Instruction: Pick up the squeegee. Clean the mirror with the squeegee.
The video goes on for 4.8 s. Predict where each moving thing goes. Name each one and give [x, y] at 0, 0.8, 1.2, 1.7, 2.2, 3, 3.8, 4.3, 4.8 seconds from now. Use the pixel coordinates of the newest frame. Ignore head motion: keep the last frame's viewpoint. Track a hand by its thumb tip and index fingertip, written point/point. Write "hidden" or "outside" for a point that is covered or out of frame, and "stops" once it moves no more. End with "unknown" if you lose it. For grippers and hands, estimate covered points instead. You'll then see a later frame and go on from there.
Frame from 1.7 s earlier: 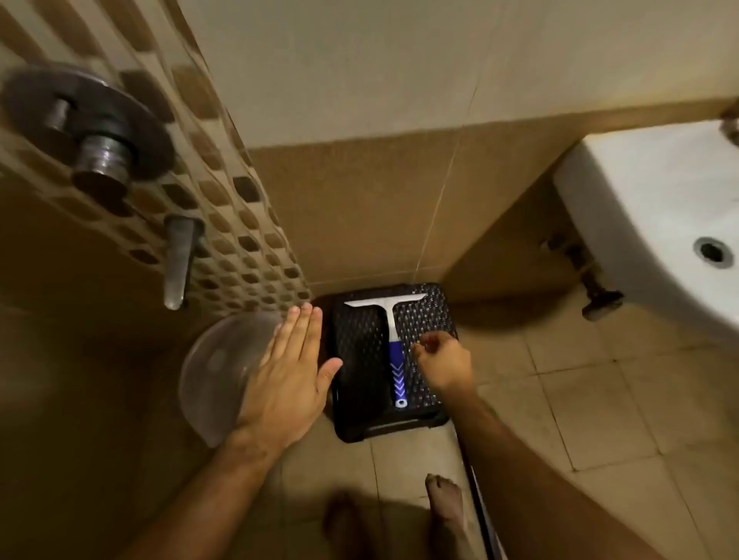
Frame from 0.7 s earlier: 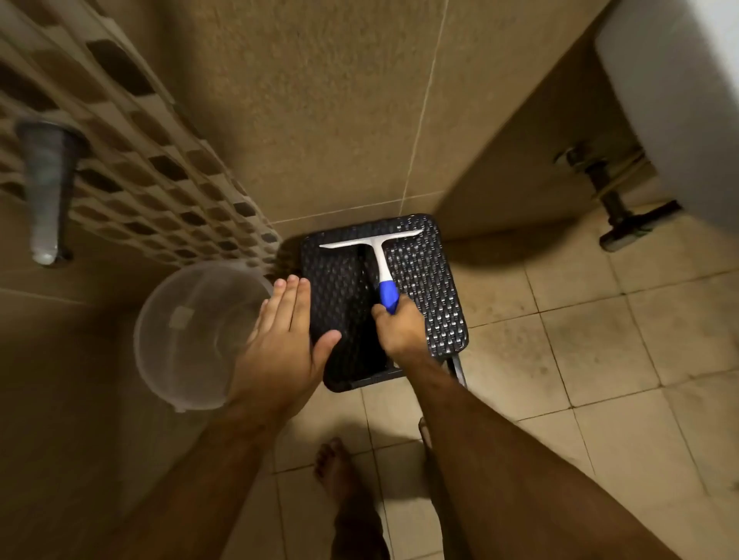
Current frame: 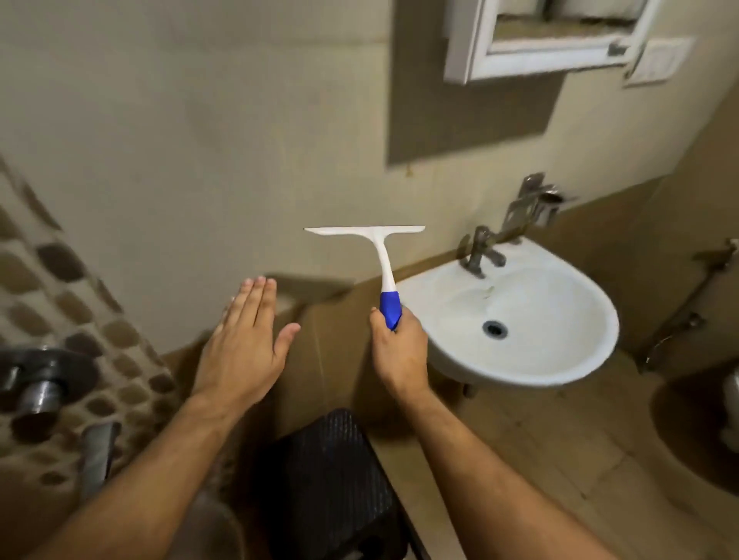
white squeegee with blue handle: [388, 281] outside outside outside outside outside outside outside outside
left hand: [293, 321]/[266, 284] outside outside outside outside outside outside outside outside
right hand: [375, 308]/[381, 328] outside outside outside outside outside outside outside outside

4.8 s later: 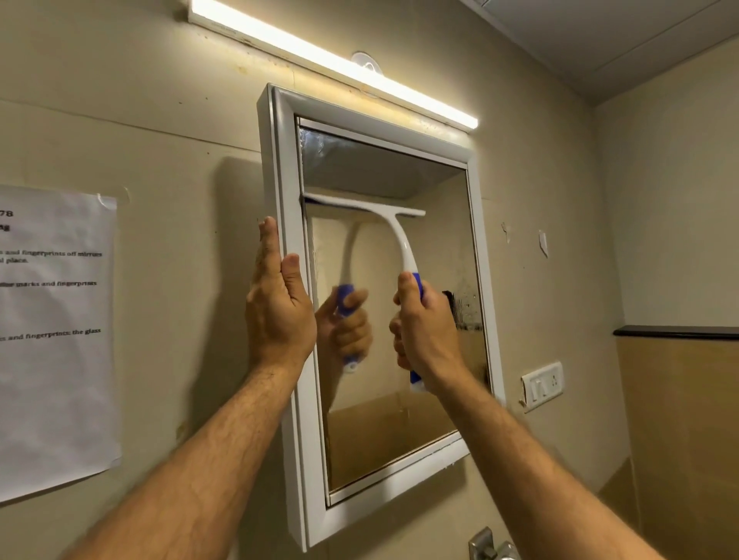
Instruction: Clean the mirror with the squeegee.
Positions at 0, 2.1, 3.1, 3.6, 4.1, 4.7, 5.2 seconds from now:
white squeegee with blue handle: [409, 261] [411, 306] [418, 324] [421, 334] [419, 350] [422, 385] [427, 373]
left hand: [288, 253]/[262, 215] [285, 264]/[263, 227] [286, 267]/[266, 233] [285, 270]/[266, 236] [285, 274]/[264, 240] stops
right hand: [399, 275]/[395, 319] [401, 312]/[391, 345] [411, 340]/[402, 366] [413, 349]/[404, 375] [410, 367]/[403, 392] [411, 404]/[403, 430] [418, 395]/[408, 414]

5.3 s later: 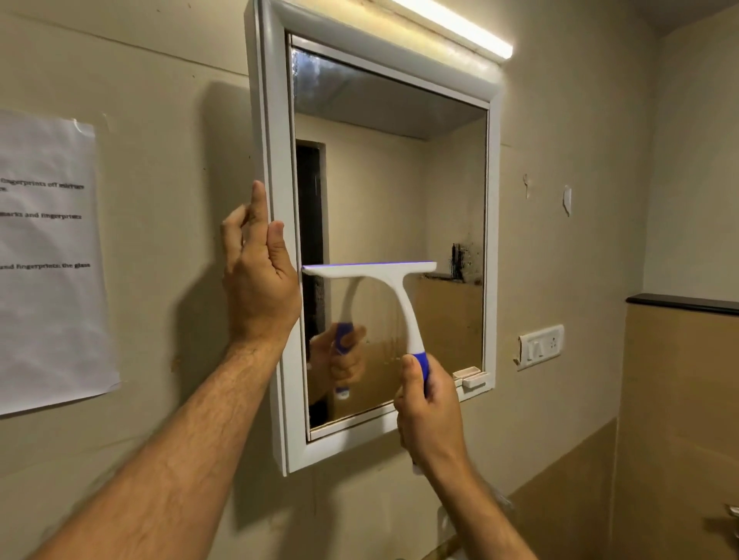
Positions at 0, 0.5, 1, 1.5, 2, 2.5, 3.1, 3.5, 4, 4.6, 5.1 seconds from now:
white squeegee with blue handle: [415, 337] [417, 351] [416, 329] [419, 218] [407, 185] [403, 237] [403, 308] [407, 334] [406, 366] [409, 390] [409, 405]
left hand: [270, 222]/[249, 185] [270, 226]/[247, 187] [270, 221]/[251, 182] [267, 190]/[255, 167] [271, 191]/[258, 168] [268, 193]/[256, 170] [273, 227]/[251, 194] [274, 261]/[256, 232] [271, 263]/[252, 234] stops
right hand: [400, 355]/[391, 369] [406, 369]/[397, 390] [403, 346]/[396, 366] [408, 232]/[395, 253] [400, 193]/[385, 216] [391, 253]/[381, 270] [391, 325]/[379, 344] [393, 352]/[384, 373] [391, 380]/[382, 408] [416, 400]/[393, 436] [414, 415]/[392, 451]

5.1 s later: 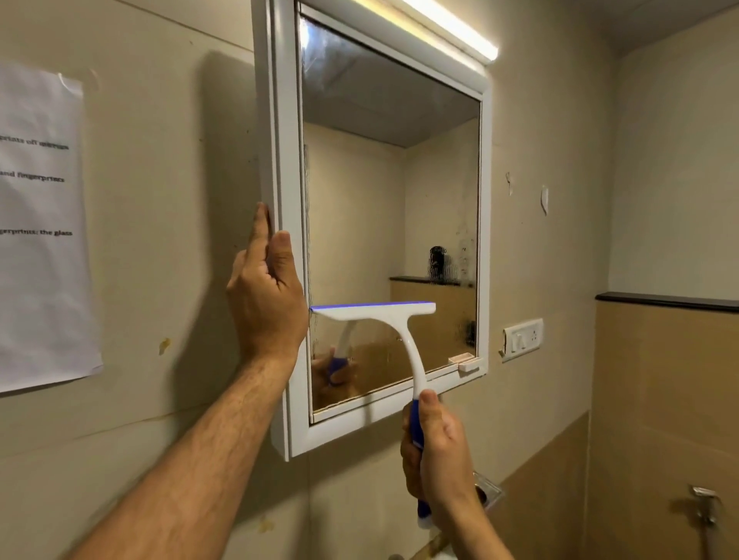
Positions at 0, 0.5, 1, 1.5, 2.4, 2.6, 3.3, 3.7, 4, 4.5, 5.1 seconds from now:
white squeegee with blue handle: [418, 379] [427, 414] [422, 409] [418, 424] [419, 429] [423, 449] [423, 425] [425, 426] [424, 454] [427, 461] [424, 440]
left hand: [277, 235]/[257, 209] [277, 236]/[257, 208] [277, 249]/[256, 220] [274, 273]/[258, 247] [271, 273]/[254, 245] [270, 274]/[254, 246] [274, 277]/[256, 248] [274, 281]/[256, 252] stops
right hand: [424, 386]/[401, 427] [431, 426]/[416, 464] [427, 426]/[405, 463] [423, 441]/[409, 480] [422, 444]/[408, 487] [428, 463]/[417, 504] [430, 438]/[414, 477] [433, 442]/[418, 481] [431, 471]/[420, 517] [432, 477]/[421, 522] [431, 454]/[421, 496]

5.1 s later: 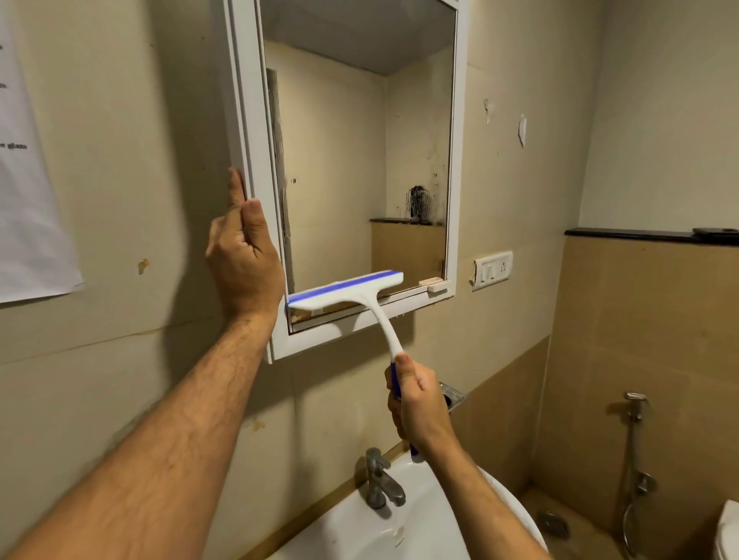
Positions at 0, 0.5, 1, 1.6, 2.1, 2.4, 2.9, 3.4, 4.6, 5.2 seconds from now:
white squeegee with blue handle: [393, 343] [389, 319] [387, 272] [388, 222] [387, 176] [386, 172] [388, 57] [401, 32] [433, 67] [435, 128]
left hand: [245, 203]/[224, 175] [245, 203]/[223, 173] [246, 202]/[226, 170] [234, 118]/[228, 107] [239, 124]/[231, 110] [240, 121]/[232, 108] [239, 122]/[229, 108] [239, 121]/[227, 107] [248, 53]/[221, 33] [252, 51]/[223, 29]
right hand: [398, 353]/[389, 387] [394, 331]/[380, 362] [391, 282]/[374, 315] [390, 231]/[374, 268] [390, 185]/[367, 223] [390, 180]/[368, 216] [384, 77]/[368, 99] [403, 50]/[385, 80] [443, 68]/[413, 114] [446, 132]/[418, 168]

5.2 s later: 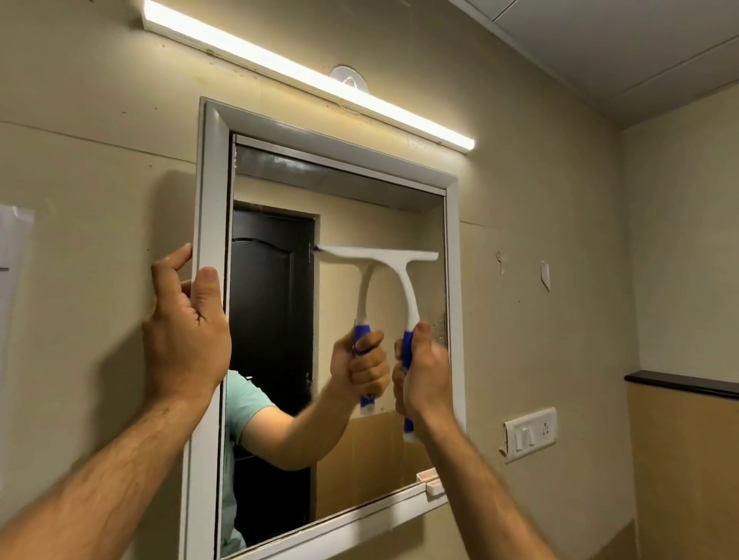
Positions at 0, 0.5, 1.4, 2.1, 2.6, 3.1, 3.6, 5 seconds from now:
white squeegee with blue handle: [412, 314] [401, 302] [388, 240] [392, 375] [393, 416] [401, 457] [392, 492] [394, 499]
left hand: [205, 269]/[187, 249] [198, 270]/[184, 250] [203, 270]/[185, 250] [200, 283]/[182, 265] [199, 297]/[179, 276] [200, 312]/[182, 291] [200, 317]/[179, 293] [194, 316]/[176, 291]
right hand: [423, 319]/[395, 355] [413, 306]/[381, 339] [401, 244]/[368, 282] [399, 383]/[370, 421] [402, 422]/[372, 463] [404, 475]/[382, 504] [405, 518]/[368, 548] [403, 526]/outside

